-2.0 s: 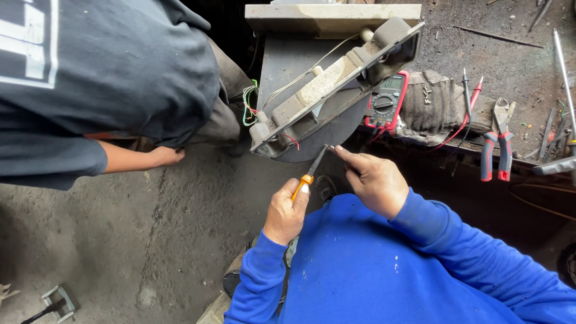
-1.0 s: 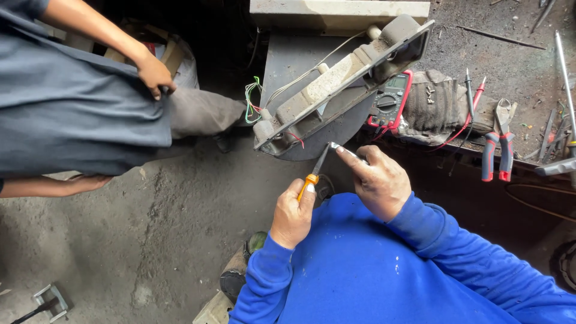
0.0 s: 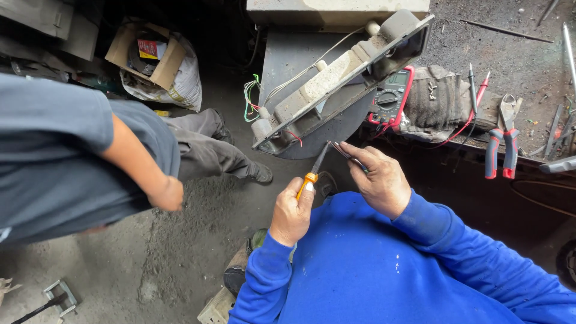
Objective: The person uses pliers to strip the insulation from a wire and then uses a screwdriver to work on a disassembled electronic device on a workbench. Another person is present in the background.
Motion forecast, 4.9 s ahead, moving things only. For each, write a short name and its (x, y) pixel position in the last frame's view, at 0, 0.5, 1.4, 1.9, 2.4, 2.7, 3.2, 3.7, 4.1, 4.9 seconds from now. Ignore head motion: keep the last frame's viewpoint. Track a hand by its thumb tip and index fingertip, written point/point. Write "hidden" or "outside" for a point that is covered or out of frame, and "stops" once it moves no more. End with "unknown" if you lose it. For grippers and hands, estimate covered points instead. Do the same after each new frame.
slim metal utility knife: (353, 159) (353, 159) (351, 153) (353, 158) (354, 158) (348, 150) (351, 152) (341, 139) (353, 158) (350, 152)

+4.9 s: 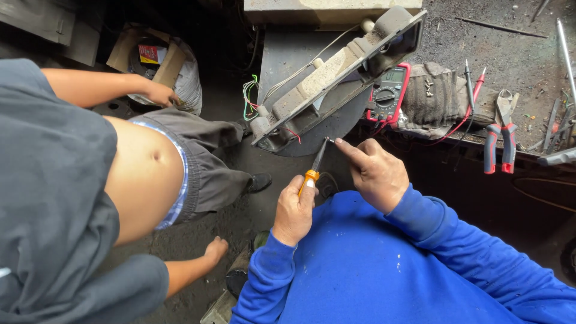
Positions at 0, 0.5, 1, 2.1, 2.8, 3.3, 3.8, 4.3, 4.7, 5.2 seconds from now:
orange-handled needle-nose pliers: (312, 175) (313, 177) (316, 177) (326, 207) (331, 221) (332, 224) (330, 216) (327, 213) (315, 185) (336, 175)
slim metal utility knife: (347, 150) (335, 146) (349, 156) (384, 169) (394, 173) (391, 174) (387, 169) (381, 166) (376, 181) (381, 202)
tiny metal part: (327, 139) (325, 139) (328, 138) (355, 168) (360, 173) (360, 176) (356, 172) (353, 169) (346, 186) (352, 192)
left hand: (309, 182)/(315, 195) (309, 181)/(317, 195) (312, 183)/(321, 197) (329, 221)/(329, 215) (332, 238)/(335, 211) (334, 243)/(337, 218) (332, 235)/(333, 208) (330, 231)/(331, 220) (329, 201)/(329, 189) (349, 192)/(354, 191)
right hand: (355, 160)/(339, 141) (352, 160)/(333, 144) (347, 158)/(336, 140) (356, 176)/(353, 165) (364, 180)/(363, 171) (363, 183)/(361, 175) (358, 178)/(358, 173) (355, 174)/(350, 167) (348, 192)/(351, 187) (350, 202)/(349, 198)

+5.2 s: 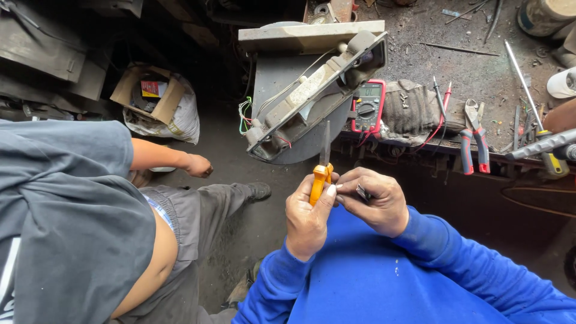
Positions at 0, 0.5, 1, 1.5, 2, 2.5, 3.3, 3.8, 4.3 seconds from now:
orange-handled needle-nose pliers: (322, 172) (328, 167) (327, 184) (315, 220) (313, 224) (304, 210) (304, 180) stops
slim metal utility knife: (364, 193) (370, 192) (394, 176) (384, 174) (377, 174) (355, 170) (342, 157) (332, 153) (330, 150)
tiny metal part: (337, 186) (342, 182) (356, 179) (351, 181) (348, 186) (329, 170) (319, 143) stops
left hand: (335, 186)/(340, 186) (338, 184)/(343, 180) (333, 203)/(337, 185) (312, 241)/(320, 230) (311, 242)/(316, 237) (302, 228)/(305, 225) (305, 192)/(307, 191) stops
right hand: (336, 195)/(335, 192) (341, 192)/(340, 186) (360, 184)/(364, 178) (354, 185)/(352, 179) (352, 189)/(349, 183) (359, 176)/(342, 167) (347, 174)/(338, 157) (350, 174)/(337, 149) (347, 175)/(335, 148)

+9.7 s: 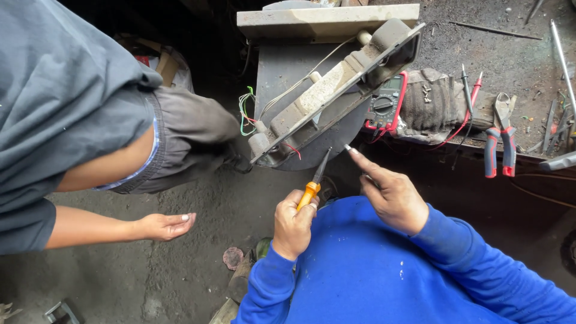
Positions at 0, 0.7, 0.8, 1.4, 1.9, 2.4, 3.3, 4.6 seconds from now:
slim metal utility knife: (350, 149) (390, 172) (388, 168) (381, 163) (375, 161) (373, 161) (368, 174) (369, 172)
right hand: (362, 177)/(349, 151) (365, 161)/(352, 147) (358, 156)/(349, 149) (346, 155)/(343, 151) (342, 151)/(343, 148) (341, 152)/(341, 148) (335, 157)/(336, 155) (335, 154)/(338, 154)

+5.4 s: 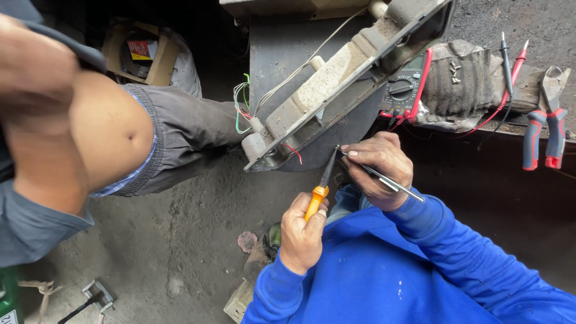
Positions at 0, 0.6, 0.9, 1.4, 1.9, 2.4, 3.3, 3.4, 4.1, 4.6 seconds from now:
orange-handled needle-nose pliers: (320, 192) (320, 192) (320, 191) (321, 190) (319, 191) (319, 190) (319, 187) (319, 188) (426, 245) (484, 272)
slim metal utility knife: (384, 180) (387, 177) (381, 182) (384, 184) (383, 183) (382, 183) (456, 164) (480, 136) (532, 115) (532, 115)
tiny metal part: (337, 147) (337, 146) (338, 146) (339, 146) (338, 146) (338, 146) (339, 143) (339, 143) (472, 208) (544, 224)
left hand: (319, 209)/(326, 209) (320, 209)/(325, 213) (319, 208)/(324, 210) (320, 208)/(325, 208) (318, 214)/(323, 214) (318, 213)/(323, 214) (320, 208)/(326, 208) (321, 209)/(326, 209) (419, 271)/(425, 267) (476, 309)/(492, 278)
right hand: (345, 160)/(351, 159) (345, 157)/(354, 158) (344, 158)/(351, 157) (343, 160)/(352, 161) (344, 158)/(351, 157) (343, 159)/(349, 160) (435, 169)/(448, 155) (458, 148)/(478, 132) (482, 216)/(470, 201) (546, 234)/(543, 221)

